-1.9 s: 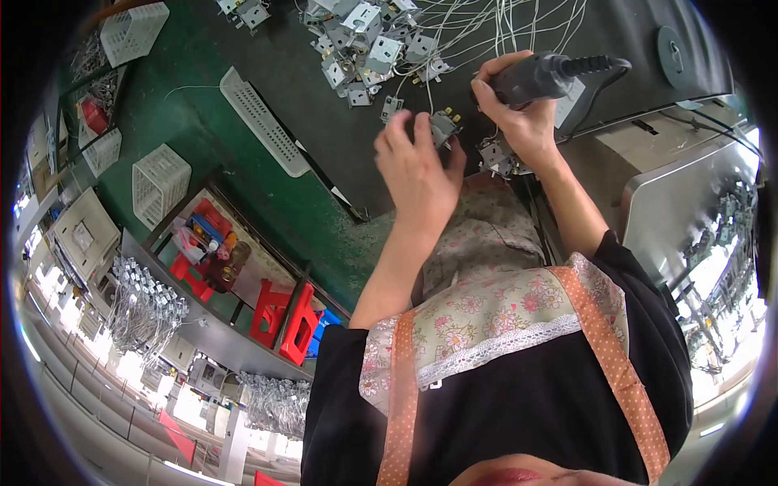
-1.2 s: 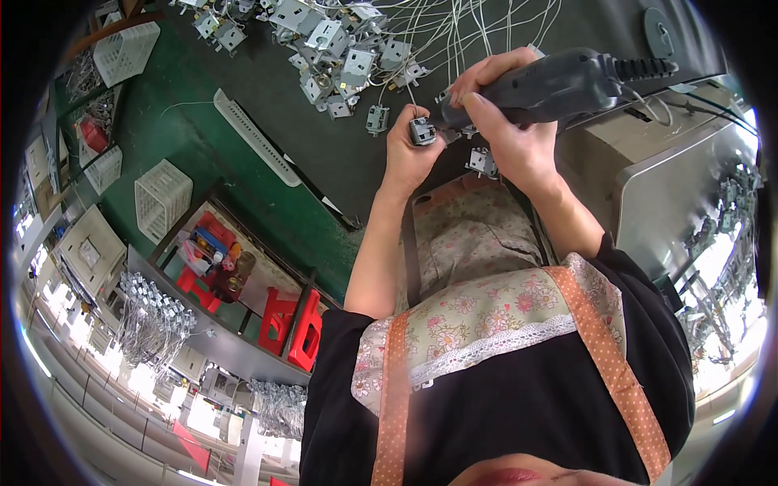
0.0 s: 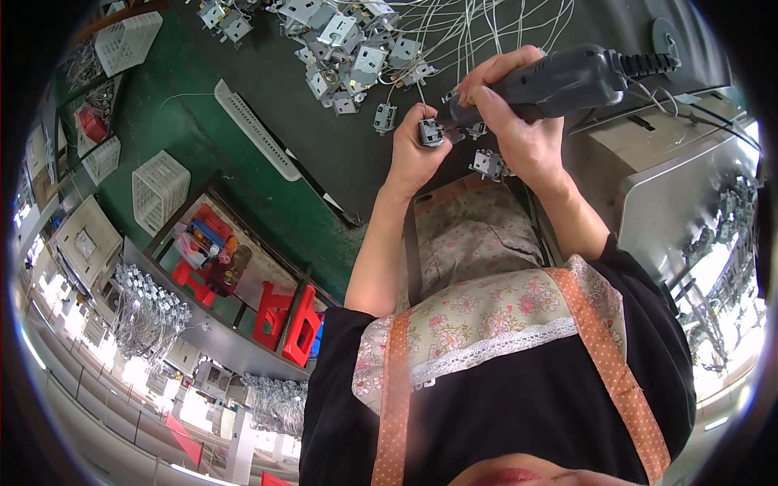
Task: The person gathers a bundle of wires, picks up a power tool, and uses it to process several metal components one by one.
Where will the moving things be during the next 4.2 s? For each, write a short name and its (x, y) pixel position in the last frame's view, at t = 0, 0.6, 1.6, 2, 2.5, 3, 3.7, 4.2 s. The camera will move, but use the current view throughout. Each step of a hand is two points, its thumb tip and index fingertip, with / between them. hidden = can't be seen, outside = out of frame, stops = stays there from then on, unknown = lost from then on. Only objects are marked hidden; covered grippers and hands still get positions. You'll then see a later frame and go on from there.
dark grey electric screwdriver: (553, 84) (491, 61) (521, 115) (523, 109) (509, 98) (506, 111) (571, 161) (566, 171)
metal thermostat with wire: (429, 132) (447, 134) hidden hidden hidden hidden hidden hidden
metal thermostat with wire: (384, 118) (384, 118) (414, 136) (418, 135) (438, 145) (449, 152) stops
metal thermostat with wire: (404, 52) (404, 52) (404, 52) (404, 52) (404, 52) (411, 89) (426, 134) (426, 135)
left hand: (446, 137)/(435, 121) (440, 151)/(397, 134) (432, 137)/(408, 113) (433, 138)/(410, 113) (452, 148)/(428, 125) (433, 84)/(397, 70) (416, 117)/(422, 127) (413, 118)/(422, 128)
right hand: (472, 95)/(480, 80) (432, 93)/(438, 78) (444, 124)/(463, 98) (450, 118)/(464, 95) (432, 107)/(445, 87) (447, 121)/(457, 103) (497, 146)/(524, 123) (489, 157)/(516, 132)

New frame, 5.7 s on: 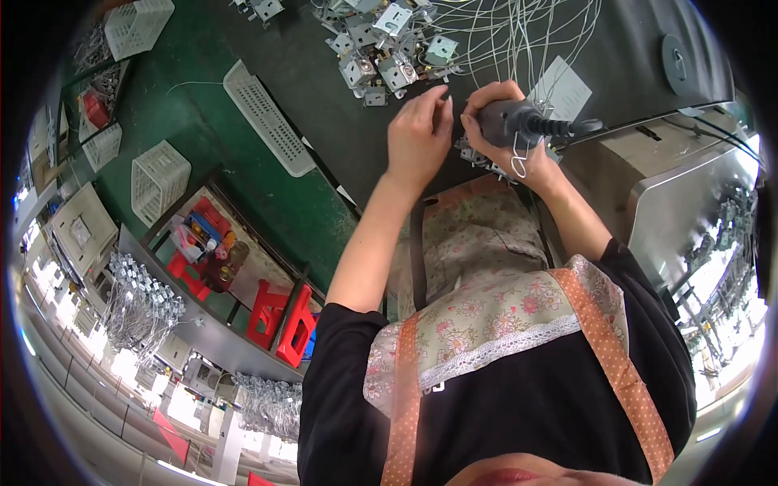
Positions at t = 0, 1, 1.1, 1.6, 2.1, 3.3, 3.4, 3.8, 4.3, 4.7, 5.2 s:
dark grey electric screwdriver: (511, 124) (535, 121) (532, 134) (535, 118) (539, 118) (578, 143) (580, 129) (602, 119) (540, 107) (551, 108) (584, 132)
metal thermostat with wire: (397, 73) (452, 85) (435, 77) (434, 90) (443, 124) (448, 125) (449, 125) (452, 127) (453, 135) stops
metal thermostat with wire: (440, 50) (440, 50) (440, 50) (440, 50) (440, 50) (440, 50) (440, 50) (440, 50) (440, 50) (441, 78) (434, 114)
left hand: (449, 111)/(430, 91) (443, 92)/(438, 82) (430, 87)/(426, 74) (432, 94)/(421, 78) (445, 134)/(440, 109) (458, 135)/(452, 112) unknown
right hand: (463, 117)/(477, 100) (476, 123)/(492, 104) (472, 129)/(488, 109) (473, 119)/(488, 97) (482, 116)/(500, 96) (496, 131)/(523, 108) (499, 120)/(525, 97) (519, 103)/(544, 80) (480, 101)/(494, 83) (484, 100)/(504, 79) (499, 121)/(528, 95)

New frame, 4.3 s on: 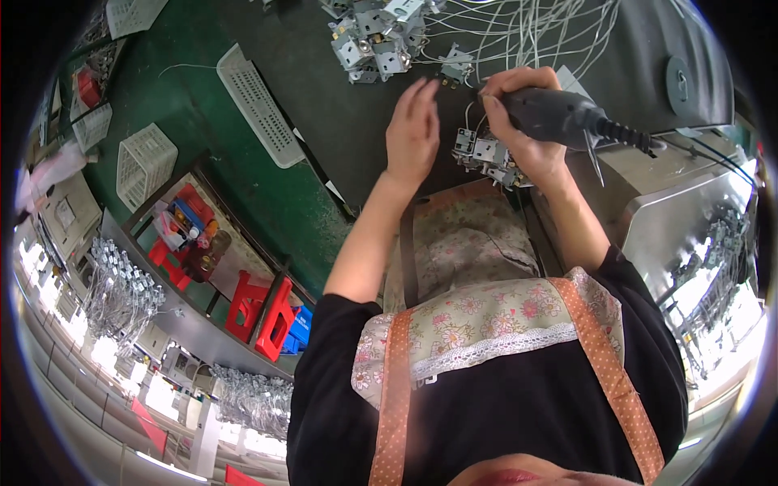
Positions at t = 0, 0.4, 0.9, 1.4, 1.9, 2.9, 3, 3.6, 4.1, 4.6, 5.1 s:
dark grey electric screwdriver: (550, 117) (562, 119) (596, 148) (587, 154) (583, 155) (579, 131) (580, 118) (525, 91) (539, 98) (533, 99) (560, 114)
metal thermostat with wire: (457, 63) (456, 77) (440, 115) (443, 118) (445, 121) (444, 118) (442, 114) (443, 108) stops
metal thermostat with wire: hidden hidden hidden hidden hidden (394, 9) (394, 9) (397, 24) (352, 49) (404, 84) (410, 97)
left hand: (436, 108)/(428, 85) (454, 96)/(451, 61) (437, 132)/(430, 110) (439, 132)/(432, 113) (440, 133)/(434, 117) (440, 136)/(434, 119) (435, 133)/(432, 113) (418, 38)/(381, 23) (351, 43)/(326, 39) (376, 97)/(354, 88) (422, 101)/(406, 84)
right hand: (487, 104)/(505, 87) (493, 104)/(517, 85) (510, 128)/(544, 105) (502, 134)/(532, 113) (497, 142)/(525, 118) (500, 118)/(525, 100) (502, 104)/(528, 85) (467, 85)/(483, 74) (476, 88)/(492, 78) (477, 88)/(492, 77) (492, 99)/(515, 83)

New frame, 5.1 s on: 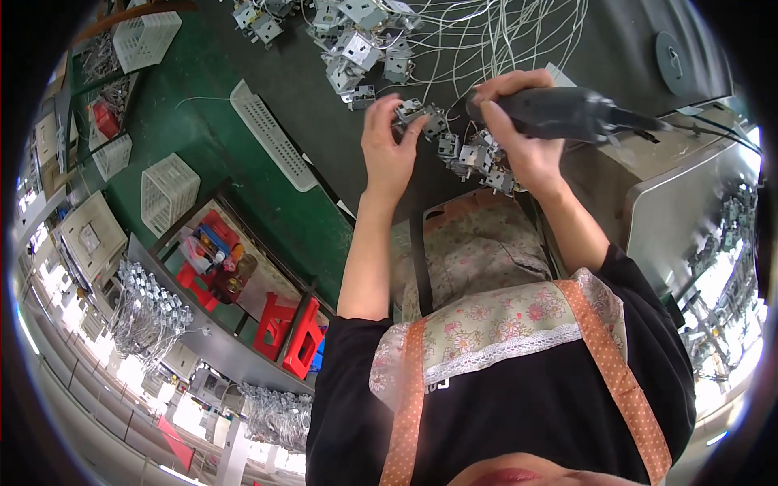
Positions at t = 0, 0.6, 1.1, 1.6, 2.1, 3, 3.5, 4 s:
dark grey electric screwdriver: (547, 113) (552, 111) (545, 101) (512, 73) (498, 108) (517, 117) (512, 105) (507, 82)
metal thermostat with wire: (407, 115) (417, 117) (417, 115) (426, 119) (435, 132) stops
metal thermostat with wire: (361, 97) (361, 97) (361, 97) (361, 97) (380, 118) (406, 124) (408, 124) (400, 141)
left hand: (421, 118)/(404, 103) (425, 124)/(413, 106) (430, 124)/(418, 107) (440, 134)/(425, 119) (396, 126)/(371, 107) (418, 133)/(408, 117) (418, 133)/(410, 116) (409, 142)/(403, 129)
right hand: (480, 108)/(499, 89) (469, 106)/(492, 81) (463, 103)/(485, 77) (439, 83)/(448, 69) (445, 114)/(457, 98) (445, 119)/(466, 95) (445, 109)/(458, 91) (449, 89)/(459, 66)

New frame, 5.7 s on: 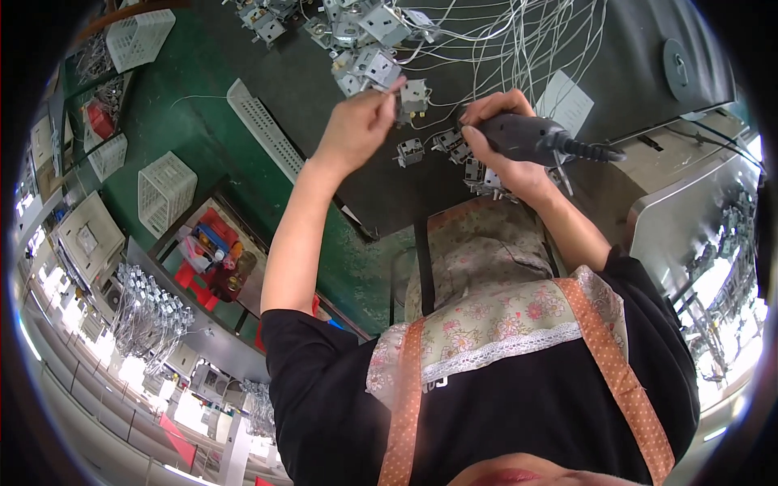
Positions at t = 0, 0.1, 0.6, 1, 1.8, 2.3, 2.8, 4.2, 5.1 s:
dark grey electric screwdriver: (520, 137) (536, 131) (529, 129) (530, 123) (533, 158) (535, 160) (543, 135) (547, 140) (567, 168)
metal thermostat with wire: (400, 109) (399, 110) (399, 109) (392, 104) (411, 141) (412, 142) (408, 141) (451, 135) hidden
metal thermostat with wire: (415, 95) (421, 94) (422, 85) (422, 85) (422, 85) (422, 85) (422, 85) (412, 127) (419, 127)
left hand: (401, 114)/(417, 80) (404, 117)/(413, 80) (393, 127)/(396, 84) (379, 115)/(404, 96) (415, 151)/(407, 133) (414, 152)/(409, 133) (415, 150)/(406, 131) (418, 139)/(411, 108) (426, 137)/(414, 125)
right hand: (464, 132)/(481, 116) (475, 126)/(495, 112) (470, 123)/(489, 107) (472, 118)/(492, 103) (462, 154)/(483, 132) (461, 153)/(480, 134) (466, 132)/(491, 111) (483, 130)/(504, 111) (486, 154)/(512, 131)

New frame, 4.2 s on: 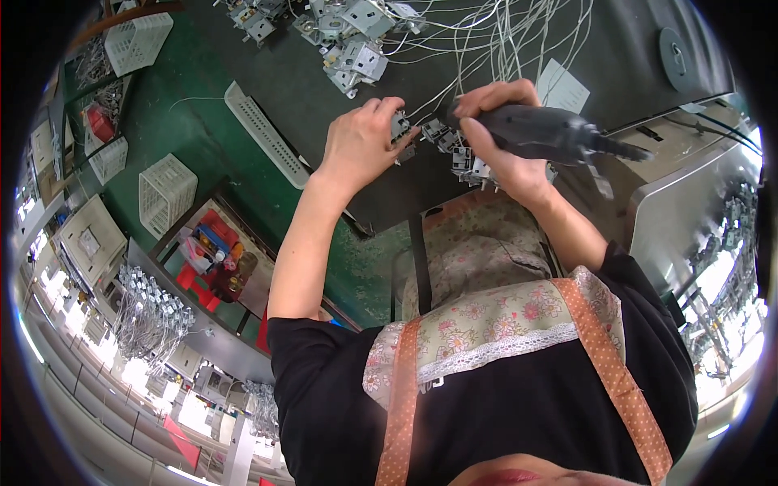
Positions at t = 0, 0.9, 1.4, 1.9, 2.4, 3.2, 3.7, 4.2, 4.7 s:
dark grey electric screwdriver: (535, 132) (554, 160) (558, 134) (504, 92) (537, 102) (598, 162) (602, 159) (593, 147) (548, 109)
metal thermostat with wire: (368, 17) (368, 17) (368, 17) (368, 17) (402, 50) (416, 120) (418, 122) (417, 123) (474, 140)
left hand: (407, 138)/(399, 107) (415, 135)/(403, 123) (416, 138)/(405, 123) (427, 144)/(387, 100) (395, 86)/(386, 90) (395, 105)/(407, 122) (400, 106)/(407, 120) (400, 106)/(406, 122) (448, 141)/(443, 135)
right hand: (469, 125)/(489, 105) (469, 148)/(495, 124) (467, 131)/(494, 108) (445, 92)/(462, 78) (469, 98)/(487, 86) (517, 141)/(549, 120) (515, 138)/(548, 113) (499, 128)/(531, 109) (482, 109)/(503, 94)

